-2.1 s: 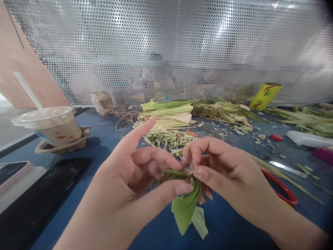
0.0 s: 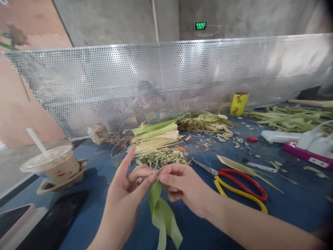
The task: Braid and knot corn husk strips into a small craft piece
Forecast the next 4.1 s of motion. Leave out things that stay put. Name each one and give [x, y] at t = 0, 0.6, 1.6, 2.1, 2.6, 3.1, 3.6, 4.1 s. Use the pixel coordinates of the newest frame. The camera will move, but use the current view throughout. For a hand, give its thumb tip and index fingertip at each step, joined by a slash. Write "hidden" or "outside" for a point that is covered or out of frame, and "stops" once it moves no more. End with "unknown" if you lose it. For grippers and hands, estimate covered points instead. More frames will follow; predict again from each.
green corn husk craft piece: [160, 207] [162, 213] [167, 233] [185, 247] [172, 245] [161, 229] [161, 185] [164, 219]
left hand: [154, 172]/[133, 149] [153, 178]/[134, 150] outside/[144, 156] [173, 242]/[143, 161] [162, 235]/[145, 164] [156, 195]/[136, 152] unknown
right hand: [159, 176]/[165, 180] [167, 202]/[176, 191] [176, 249]/[179, 248] outside [170, 238]/[171, 234] [163, 203]/[170, 205] [161, 192]/[167, 195] [167, 197]/[168, 194]

